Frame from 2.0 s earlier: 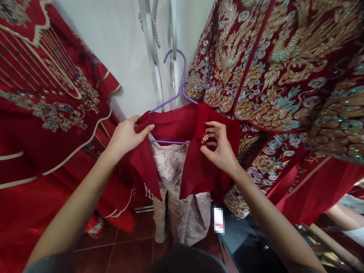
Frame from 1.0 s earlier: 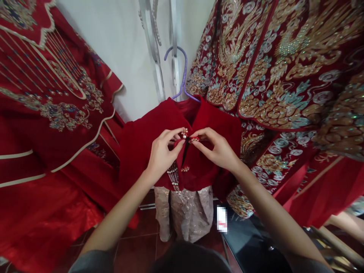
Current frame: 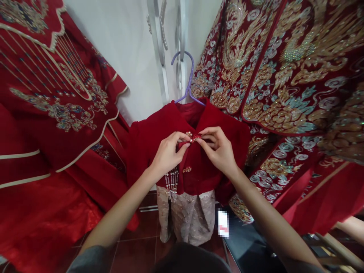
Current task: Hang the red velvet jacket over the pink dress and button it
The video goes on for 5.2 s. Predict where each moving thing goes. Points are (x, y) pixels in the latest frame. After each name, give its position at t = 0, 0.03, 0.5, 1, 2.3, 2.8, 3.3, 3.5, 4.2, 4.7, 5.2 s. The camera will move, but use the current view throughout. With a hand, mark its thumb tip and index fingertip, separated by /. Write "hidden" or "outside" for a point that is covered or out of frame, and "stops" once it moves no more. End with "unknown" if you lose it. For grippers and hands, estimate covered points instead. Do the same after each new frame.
right hand: (198, 140)/(201, 134) (198, 140)/(201, 134) (196, 142)/(202, 128) (194, 143)/(201, 128) (175, 178)/(178, 165) (176, 161)/(175, 158) (175, 159)/(169, 154) (174, 159)/(169, 152) (189, 163)/(184, 158) (187, 181)/(187, 173) (195, 177)/(195, 174)

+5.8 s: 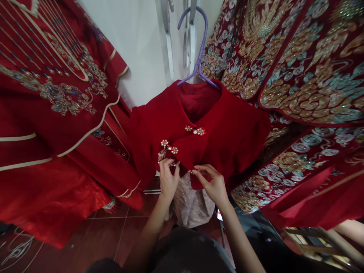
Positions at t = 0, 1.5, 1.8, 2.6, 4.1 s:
left hand: (177, 164)/(174, 161) (179, 173)/(179, 169) (179, 171)/(180, 168) (180, 173)/(179, 171) (168, 150)/(168, 146)
right hand: (195, 171)/(194, 168) (184, 169)/(183, 165) (185, 168)/(183, 164) (185, 172)/(185, 169) (189, 186)/(189, 184)

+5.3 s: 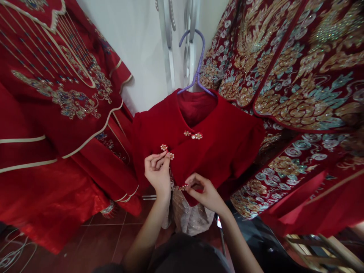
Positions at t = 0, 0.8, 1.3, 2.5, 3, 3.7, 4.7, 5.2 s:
red velvet jacket: (195, 147) (197, 149) (198, 149) (195, 120) (195, 122) (134, 150) (140, 147) (135, 153)
pink brocade dress: (191, 215) (191, 215) (191, 215) (191, 215) (188, 183) (192, 182) (192, 178) (188, 179)
left hand: (169, 155)/(160, 156) (196, 136)/(197, 134) (198, 140)/(197, 140) (147, 123)/(149, 108) (146, 105)/(143, 105) (142, 110)/(141, 107) (151, 113)/(149, 117) (135, 108)/(138, 112)
right hand: (187, 189)/(186, 186) (204, 195)/(203, 192) (203, 193)/(203, 194) (234, 127)/(240, 110) (239, 124)/(244, 127) (246, 120)/(242, 121) (246, 117)/(241, 117) (249, 114)/(246, 113)

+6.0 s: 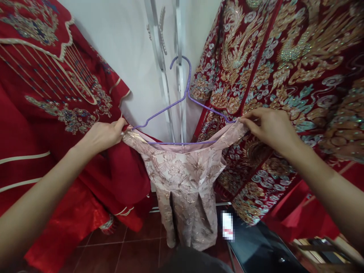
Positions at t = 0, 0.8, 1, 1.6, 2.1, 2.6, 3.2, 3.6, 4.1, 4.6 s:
red velvet jacket: (131, 174) (140, 195) (144, 195) (165, 201) (154, 196) (162, 203) (142, 173) (136, 183) (142, 173) (138, 162)
pink brocade dress: (187, 186) (189, 204) (191, 203) (206, 199) (205, 202) (205, 199) (198, 191) (196, 187) (196, 186) (193, 183)
purple clothes hanger: (187, 96) (187, 96) (187, 96) (185, 95) (181, 95) (189, 93) (192, 89) (189, 92) (191, 90) (186, 96)
left hand: (128, 130)/(123, 128) (133, 160)/(137, 163) (144, 152)/(144, 152) (170, 154)/(169, 155) (160, 153)/(163, 151) (177, 151)/(182, 149) (140, 135)/(138, 136) (133, 140)/(131, 142) (134, 131)/(133, 133) (142, 123)/(141, 125)
right hand: (242, 121)/(241, 121) (253, 158)/(251, 160) (256, 151)/(255, 152) (276, 137)/(274, 135) (280, 140)/(279, 138) (249, 115)/(248, 114) (237, 119)/(236, 124) (232, 121)/(232, 127) (234, 121)/(233, 125) (230, 124)/(230, 128)

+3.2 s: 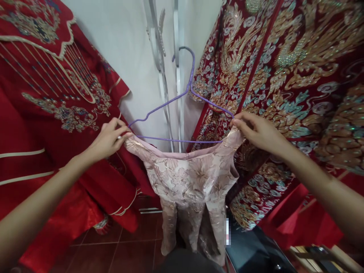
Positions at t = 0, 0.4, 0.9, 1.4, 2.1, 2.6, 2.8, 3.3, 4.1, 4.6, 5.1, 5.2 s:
red velvet jacket: (136, 173) (131, 182) (137, 173) (133, 161) (138, 155) (157, 127) (155, 128) (167, 132) (184, 132) (186, 133) stops
pink brocade dress: (191, 193) (190, 189) (189, 187) (186, 184) (189, 186) (182, 213) stops
purple clothes hanger: (189, 90) (186, 93) (189, 92) (184, 97) stops
left hand: (137, 135)/(134, 135) (129, 139)/(127, 141) (131, 130)/(130, 132) (139, 122)/(138, 125) (145, 108)/(144, 114) (155, 97)/(155, 103) (153, 98)/(155, 104) (150, 99)/(149, 106) (142, 110)/(142, 114) (143, 128)/(135, 122) (146, 128)/(139, 123) (150, 127)/(143, 125)
right hand: (234, 123)/(232, 127) (228, 124)/(228, 130) (230, 124)/(229, 128) (226, 127)/(226, 131) (227, 119)/(226, 128) (191, 140)/(181, 138) (176, 135)/(164, 132) (184, 131)/(178, 125) (247, 122)/(245, 118) (254, 142)/(249, 130) (228, 142)/(231, 136) (218, 147)/(219, 140)

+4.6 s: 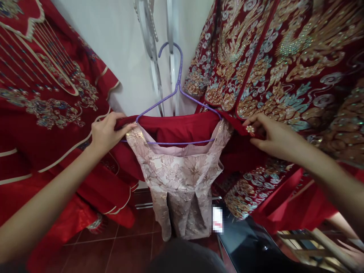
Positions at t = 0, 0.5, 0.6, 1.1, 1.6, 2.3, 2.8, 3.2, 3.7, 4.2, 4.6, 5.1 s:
red velvet jacket: (181, 129) (180, 131) (181, 130) (187, 149) (183, 145) (183, 151) (181, 151) stops
left hand: (134, 125)/(126, 118) (137, 125)/(129, 120) (142, 124)/(134, 121) (173, 143)/(175, 133) (177, 145)/(176, 135) (179, 145)/(176, 140) (180, 143)/(176, 140) (179, 144)/(178, 139) (181, 143)/(182, 138) (183, 143)/(184, 138) (183, 141)/(184, 136) (183, 139)/(185, 137)
right hand: (251, 137)/(245, 125) (225, 138)/(228, 132) (215, 143)/(216, 136) (200, 154)/(200, 137) (189, 153)/(188, 139) (183, 142)/(183, 136) (183, 140)/(183, 134) (182, 142)/(184, 134) (183, 140)/(184, 131) (184, 140)/(185, 130) stops

